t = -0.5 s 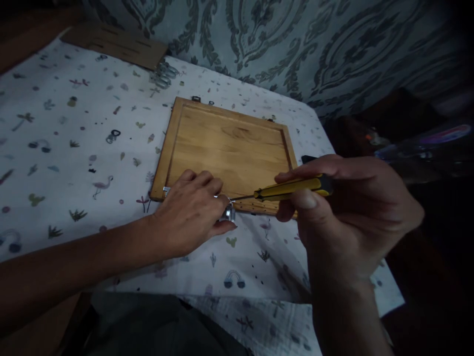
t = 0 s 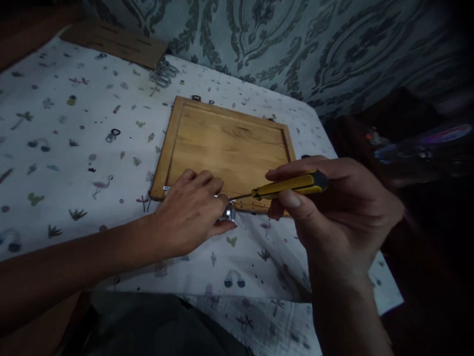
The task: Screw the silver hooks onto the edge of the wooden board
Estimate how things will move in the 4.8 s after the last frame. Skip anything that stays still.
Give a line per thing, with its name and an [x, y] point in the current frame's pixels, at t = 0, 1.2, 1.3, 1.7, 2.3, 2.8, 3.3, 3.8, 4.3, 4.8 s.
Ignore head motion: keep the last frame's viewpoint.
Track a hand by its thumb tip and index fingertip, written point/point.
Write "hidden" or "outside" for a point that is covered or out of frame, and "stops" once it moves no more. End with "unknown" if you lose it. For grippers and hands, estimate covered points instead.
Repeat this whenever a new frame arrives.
yellow and black screwdriver: [280, 189] [282, 188] [281, 188] [280, 187] [279, 187] [293, 186] [292, 191] [287, 191] [284, 198] [281, 199]
right hand: [273, 191]/[290, 174] [292, 183]/[318, 172] [301, 183]/[311, 163] [307, 184]/[313, 167] [295, 182]/[312, 169] [340, 171]/[324, 152] [329, 183]/[322, 162] [322, 181]/[314, 159] [285, 192]/[306, 167] [271, 196]/[302, 188]

